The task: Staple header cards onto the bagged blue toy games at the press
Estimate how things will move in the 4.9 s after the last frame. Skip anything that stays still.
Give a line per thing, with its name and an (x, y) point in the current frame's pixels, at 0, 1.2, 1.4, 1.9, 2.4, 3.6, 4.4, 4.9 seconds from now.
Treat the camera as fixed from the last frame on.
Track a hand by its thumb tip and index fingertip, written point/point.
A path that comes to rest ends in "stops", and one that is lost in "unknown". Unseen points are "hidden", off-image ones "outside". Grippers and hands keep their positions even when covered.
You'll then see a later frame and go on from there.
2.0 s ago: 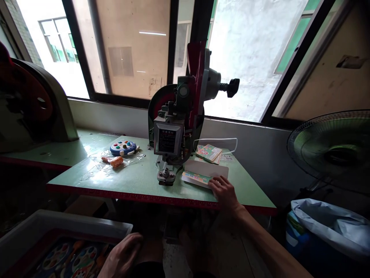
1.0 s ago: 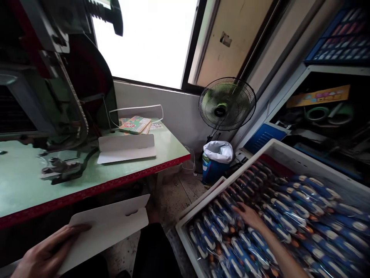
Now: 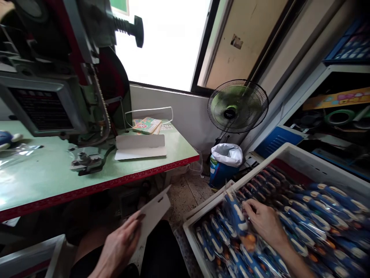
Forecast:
folding printed header card: (151, 216) (106, 231) (94, 235) (79, 242) (73, 236) (77, 226) (78, 232) (95, 173)
bagged blue toy game: (238, 216) (101, 272) (96, 276) outside outside outside outside (96, 209)
left hand: (139, 227)/(145, 221) (54, 256)/(74, 262) (44, 265)/(71, 260) outside/(39, 270) outside (2, 272)/(21, 251) (10, 277)/(27, 261) (41, 185)/(36, 188)
right hand: (243, 202)/(244, 212) (135, 204)/(133, 210) (134, 203)/(133, 212) (117, 217)/(118, 222) (119, 214)/(120, 216) (118, 211)/(127, 190) (121, 213)/(125, 208) (130, 167)/(138, 163)

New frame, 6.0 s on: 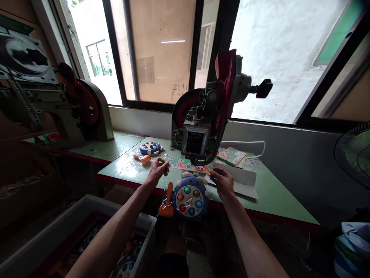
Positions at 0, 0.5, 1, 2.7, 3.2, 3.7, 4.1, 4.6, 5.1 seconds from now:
folding printed header card: (188, 165) (189, 166) (172, 165) hidden hidden hidden hidden hidden hidden
bagged blue toy game: (188, 198) (188, 198) (172, 198) hidden hidden hidden hidden hidden hidden
folding printed header card: (239, 181) (239, 181) (239, 181) (239, 181) (239, 181) (226, 175) (239, 196) (228, 267) (229, 273)
left hand: (171, 161)/(164, 162) (177, 164)/(178, 170) unknown
right hand: (210, 170)/(214, 170) (211, 169)/(213, 170) (191, 176)/(189, 180) (208, 244)/(208, 244) (234, 176)/(237, 165) (237, 172)/(236, 171) (255, 200)/(251, 201) outside outside

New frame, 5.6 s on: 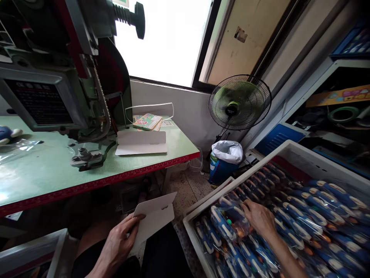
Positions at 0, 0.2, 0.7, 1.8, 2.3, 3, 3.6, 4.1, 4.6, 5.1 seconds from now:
folding printed header card: (153, 216) (153, 220) (153, 218) (97, 238) (89, 234) (75, 226) (70, 222) (70, 219) (70, 234) (71, 230)
bagged blue toy game: (229, 222) (232, 221) (243, 213) (127, 248) (104, 276) (99, 277) (95, 277) (93, 277) outside (96, 275)
left hand: (138, 224)/(144, 218) (138, 227)/(145, 221) (142, 228)/(145, 220) (103, 252)/(112, 249) (45, 254)/(71, 248) (29, 258)/(24, 233) (18, 254)/(34, 245) (19, 252)/(28, 252) (12, 265)/(27, 259) (22, 266)/(41, 251)
right hand: (243, 206)/(244, 210) (244, 208)/(245, 213) (243, 200)/(250, 209) (149, 196)/(147, 201) (133, 206)/(133, 211) (129, 207)/(129, 209) (127, 202)/(133, 205) (129, 202)/(135, 200) (128, 205)/(128, 207) (127, 206)/(129, 201)

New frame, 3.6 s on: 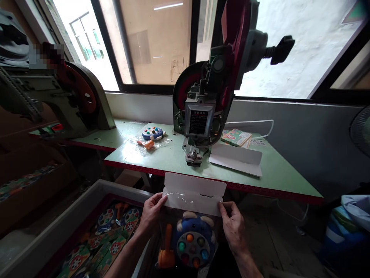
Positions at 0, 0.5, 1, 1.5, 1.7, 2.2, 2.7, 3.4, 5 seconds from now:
folding printed header card: (194, 194) (193, 192) (192, 203) (192, 200) (194, 197) (208, 158) (209, 150) (191, 147) (111, 219)
bagged blue toy game: (191, 243) (191, 243) (190, 244) (191, 243) (193, 237) (202, 188) (206, 183) (191, 179) (128, 259)
left hand: (169, 196)/(170, 195) (169, 195)/(168, 197) (164, 199)/(167, 201) (167, 203)/(171, 200) (171, 200)/(173, 197) (186, 156)/(183, 156) (188, 148)/(184, 148) (172, 146)/(167, 148) (99, 236)/(104, 237)
right hand: (219, 202)/(220, 208) (220, 203)/(222, 204) (221, 206)/(219, 208) (218, 205)/(217, 202) (221, 201)/(223, 200) (230, 162)/(234, 162) (230, 153)/(234, 154) (213, 148)/(217, 149) (184, 206)/(185, 206)

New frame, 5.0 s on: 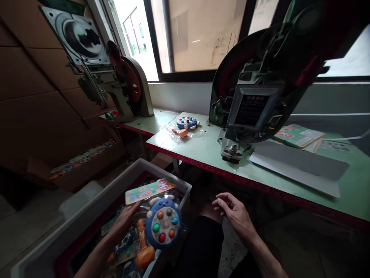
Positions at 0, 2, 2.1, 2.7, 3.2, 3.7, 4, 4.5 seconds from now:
folding printed header card: (296, 166) (293, 152) (302, 148) (253, 239) (251, 236) (276, 261) (277, 229) (252, 225)
bagged blue toy game: hidden hidden hidden hidden outside outside (295, 265) (273, 269)
left hand: (142, 200)/(144, 202) (200, 205)/(203, 202) (211, 199)/(214, 189) (243, 227)/(241, 225) (243, 228)/(240, 223) outside/(291, 273) (267, 247)/(265, 241) (248, 240)/(244, 236)
right hand: (217, 198)/(216, 198) (337, 147)/(330, 149) (360, 152)/(352, 153) outside unknown

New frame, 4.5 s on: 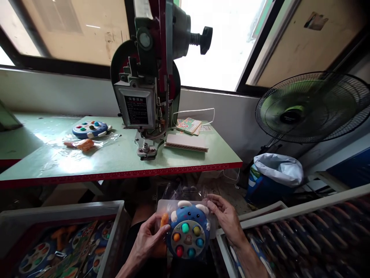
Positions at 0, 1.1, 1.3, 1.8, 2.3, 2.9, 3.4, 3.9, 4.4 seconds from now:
folding printed header card: (173, 208) (145, 206) (142, 200) (143, 200) (142, 195) (143, 194) (143, 195) (141, 205) (139, 206)
bagged blue toy game: (186, 232) (144, 252) (142, 251) (142, 253) (142, 250) stops
left hand: (169, 225)/(169, 223) (118, 215)/(124, 212) (112, 215)/(119, 205) (109, 214)/(108, 201) (105, 210)/(112, 209) (105, 208)/(114, 203) (102, 211)/(110, 195) (102, 211)/(108, 198) (100, 216)/(109, 213)
right hand: (209, 200)/(206, 196) (174, 201)/(170, 207) (173, 200)/(171, 204) (172, 198)/(171, 200) (172, 195)/(174, 201) (172, 194)/(175, 196) (170, 194)/(172, 182) (170, 195)/(170, 190) (169, 200)/(168, 195)

